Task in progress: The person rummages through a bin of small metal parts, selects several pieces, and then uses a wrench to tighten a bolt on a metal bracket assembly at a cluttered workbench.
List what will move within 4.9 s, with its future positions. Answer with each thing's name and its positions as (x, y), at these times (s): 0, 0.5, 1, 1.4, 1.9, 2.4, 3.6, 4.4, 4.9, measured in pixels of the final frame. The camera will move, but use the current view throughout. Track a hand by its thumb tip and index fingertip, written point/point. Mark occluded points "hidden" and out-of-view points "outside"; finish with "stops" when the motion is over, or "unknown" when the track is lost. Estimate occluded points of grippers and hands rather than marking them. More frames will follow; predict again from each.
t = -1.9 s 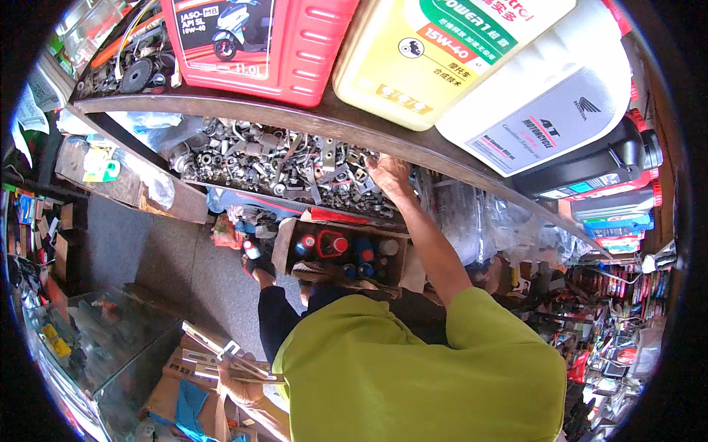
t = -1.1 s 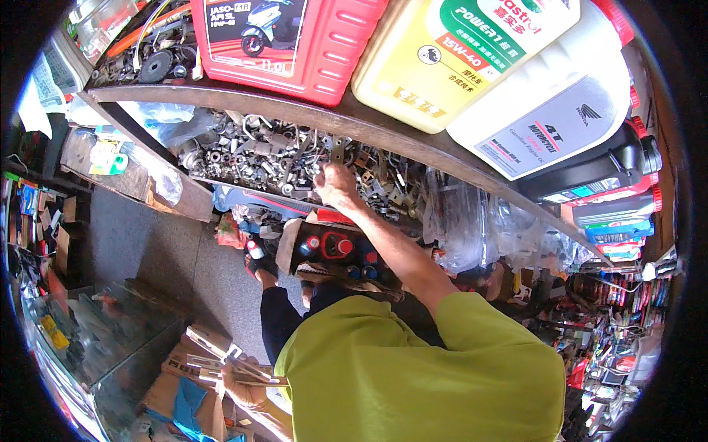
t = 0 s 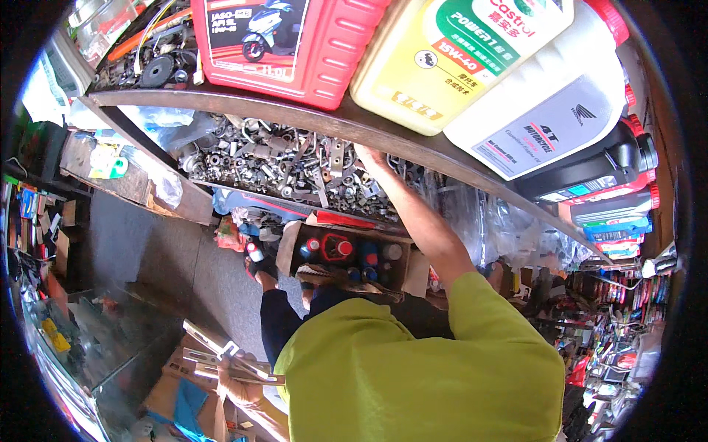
bunch of slotted metal strips: (227, 358) (227, 313) (223, 325) (227, 323) (239, 321) (244, 321) (241, 324) (237, 330) (244, 329)
open-end wrench: hidden (332, 259) (322, 276) (313, 291) (301, 311) hidden hidden hidden hidden
metal bolt piece: hidden (294, 229) (269, 279) (276, 264) (263, 257) (258, 265) (257, 271) (279, 293) hidden
left hand: (218, 359)/(222, 350) (237, 318)/(232, 306) (243, 323)/(230, 305) (245, 331)/(238, 309) (257, 323)/(256, 309) (253, 324)/(257, 310) (264, 321)/(246, 312) (256, 328)/(252, 317) (246, 325)/(240, 315)
right hand: (351, 134)/(353, 131) (289, 226)/(288, 233) (253, 295)/(260, 294) (259, 281)/(262, 279) (253, 262)/(246, 280) (249, 278)/(247, 281) (240, 284)/(247, 291) (257, 309)/(260, 300) (304, 235)/(306, 240)

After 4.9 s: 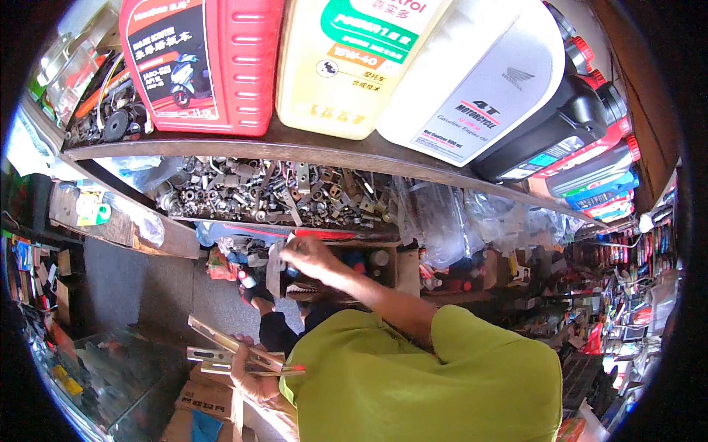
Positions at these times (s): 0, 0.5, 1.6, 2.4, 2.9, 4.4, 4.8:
bunch of slotted metal strips: (238, 351) (239, 357) (245, 335) (236, 387) (237, 381) (239, 384) (233, 368)
left hand: (239, 348)/(233, 339) (237, 352)/(234, 342) (242, 336)/(249, 325) (222, 389)/(224, 381) (222, 377)/(225, 372) (221, 383)/(227, 376) (219, 371)/(221, 357)
right hand: (281, 254)/(284, 259) (300, 167)/(314, 161) (266, 333)/(269, 326) (369, 188)/(377, 177) (363, 173)/(372, 163) (350, 177)/(355, 174) (317, 234)/(314, 235)

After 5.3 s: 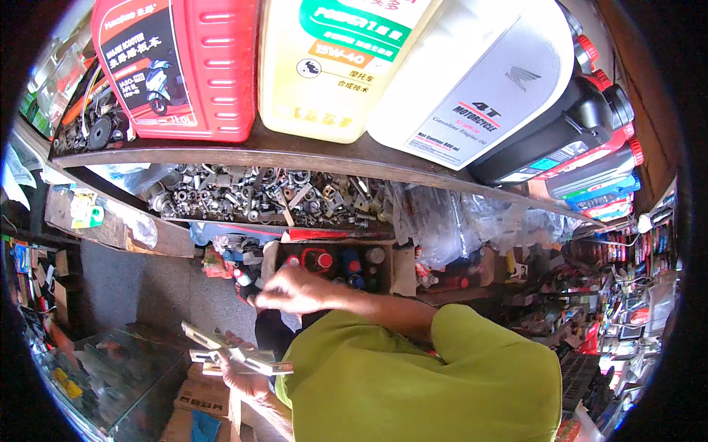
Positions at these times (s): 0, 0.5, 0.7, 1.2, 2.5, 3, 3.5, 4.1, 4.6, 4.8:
bunch of slotted metal strips: (230, 355) (233, 393) (237, 386) (230, 384) outside outside (262, 425) (335, 373) (422, 410) (437, 394)
open-end wrench: hidden hidden hidden (367, 210) (119, 441) outside outside outside outside outside
metal bolt piece: hidden hidden hidden hidden (104, 436) outside outside outside outside outside
short metal plate with two holes: (259, 362) (248, 395) (252, 388) (247, 385) outside outside (253, 424) (329, 373) (414, 413) (429, 398)
small flat metal bracket: hidden hidden hidden hidden (115, 441) outside outside outside outside outside
left hand: (217, 355)/(219, 336) (221, 394)/(221, 383) (221, 390)/(220, 378) (215, 385)/(216, 373) outside outside (256, 429)/(268, 430) (337, 375)/(347, 374) (425, 415)/(431, 408) (442, 398)/(444, 395)
right hand: (262, 304)/(273, 304) (340, 180)/(351, 172) (336, 180)/(344, 171) (346, 167)/(348, 169) (102, 434)/(107, 436) outside outside outside outside outside

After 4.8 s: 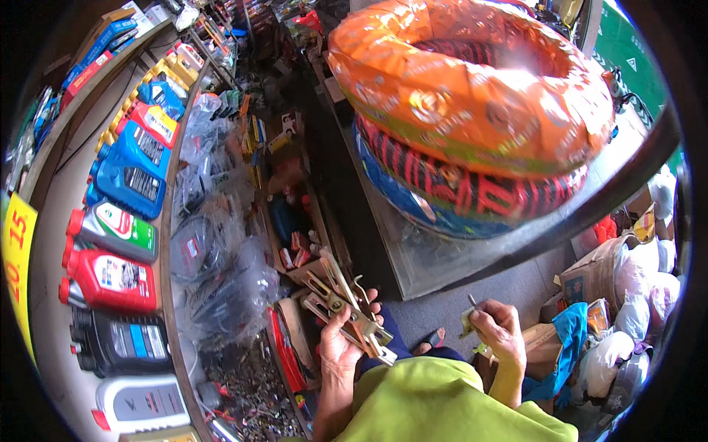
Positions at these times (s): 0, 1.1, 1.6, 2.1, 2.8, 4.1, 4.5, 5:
bunch of slotted metal strips: (344, 309) (305, 193) (305, 110) (274, 124) (294, 84) (283, 73) (275, 58) (279, 57)
open-end wrench: (481, 348) hidden hidden hidden hidden (286, 51) (285, 38) (287, 38)
metal bolt piece: (473, 306) hidden (309, 98) (298, 80) hidden (285, 45) (285, 33) hidden
small flat metal bracket: (468, 322) (335, 188) (305, 104) (296, 85) (291, 72) (284, 47) (283, 35) (289, 29)
left hand: (343, 308)/(354, 285) (308, 193)/(319, 191) (308, 110)/(316, 112) (273, 121)/(282, 123) (295, 81)/(303, 83) (283, 71)/(289, 71) (276, 56)/(281, 56) (280, 53)/(285, 55)
right hand: (475, 315)/(470, 323) (341, 175)/(339, 184) (309, 96)/(306, 104) (299, 78)/(296, 86) (293, 67)/(291, 72) (285, 44)/(284, 47) (283, 33)/(282, 37) (291, 26)/(290, 29)

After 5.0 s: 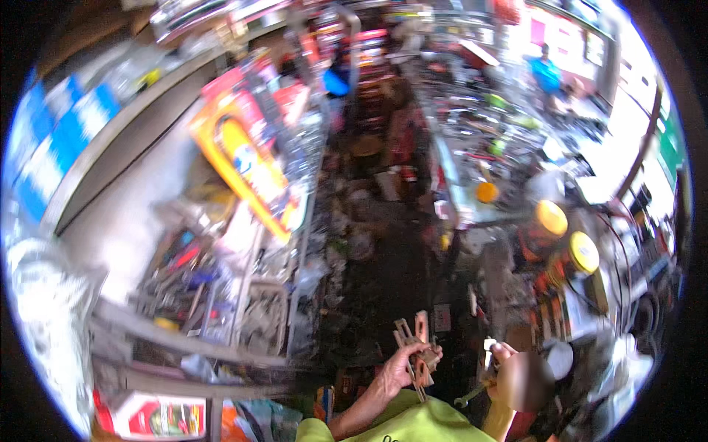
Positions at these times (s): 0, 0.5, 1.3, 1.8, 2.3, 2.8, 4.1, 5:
bunch of slotted metal strips: (416, 351) (388, 361) (376, 188) (454, 132) (486, 137) (485, 131) (498, 137) (498, 137)
open-end wrench: (470, 394) (459, 386) (493, 255) (498, 237) (504, 218) (508, 200) stops
metal bolt piece: hidden hidden (480, 206) (492, 184) (501, 175) (508, 167) (512, 161) (513, 159)
short metal plate with two holes: hidden hidden (369, 207) (446, 149) (485, 152) (482, 146) (489, 154) (489, 154)
brass-colored slotted strip: hidden hidden hidden hidden hidden (486, 143) (493, 116) (503, 117)
small flat metal bracket: (489, 356) (467, 346) hidden hidden hidden hidden hidden hidden
left hand: (424, 346)/(432, 344) (392, 358)/(399, 355) (372, 183)/(385, 187) (454, 141)/(465, 148) (487, 150)/(495, 156) (487, 144)/(491, 149) (512, 106)/(514, 124) (509, 121)/(521, 114)
right hand: (500, 343)/(491, 353) (475, 331)/(468, 342) (464, 209)/(472, 213) (480, 184)/(485, 191) (508, 169)/(510, 178) (492, 170)/(499, 173) (496, 162)/(503, 162) (510, 158)/(515, 160)

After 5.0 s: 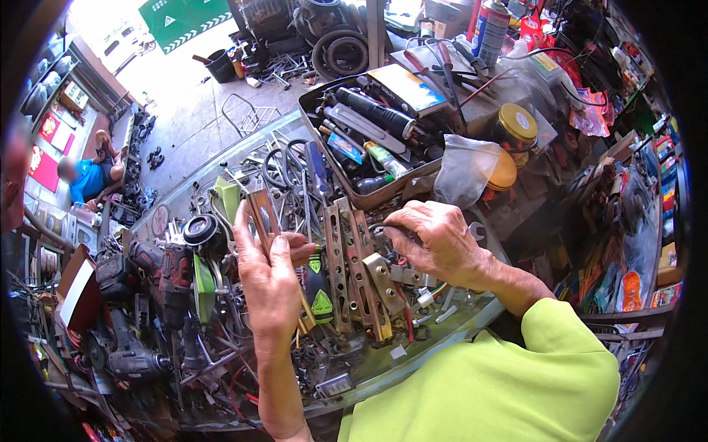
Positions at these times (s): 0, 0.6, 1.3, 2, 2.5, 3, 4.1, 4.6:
metal bolt piece: (393, 230) (401, 232) (392, 257) (406, 235) hidden hidden (423, 213) (436, 211)
short metal plate with two holes: (384, 283) (384, 283) (384, 283) (384, 283) (383, 279) (394, 269) (374, 228) (388, 214)
long perforated steel strip: (336, 269) (337, 244) (299, 236) (286, 266) (311, 266) (303, 267) (352, 257) (348, 260)
brass-colored slotted strip: (277, 252) (289, 244) (305, 234) stops
left hand: (280, 237)/(248, 203) (341, 259)/(318, 258) (270, 234)/(276, 219) (273, 242)/(273, 226) (307, 253)/(305, 228) (301, 251)/(298, 230) (352, 259)/(359, 245) (345, 254)/(351, 255)
right hand: (392, 236)/(393, 225) (391, 235)/(395, 223) (381, 276)/(379, 250) (389, 250)/(389, 231) (377, 278)/(383, 248) (386, 288)/(388, 267) (408, 227)/(397, 223) (412, 222)/(411, 216)

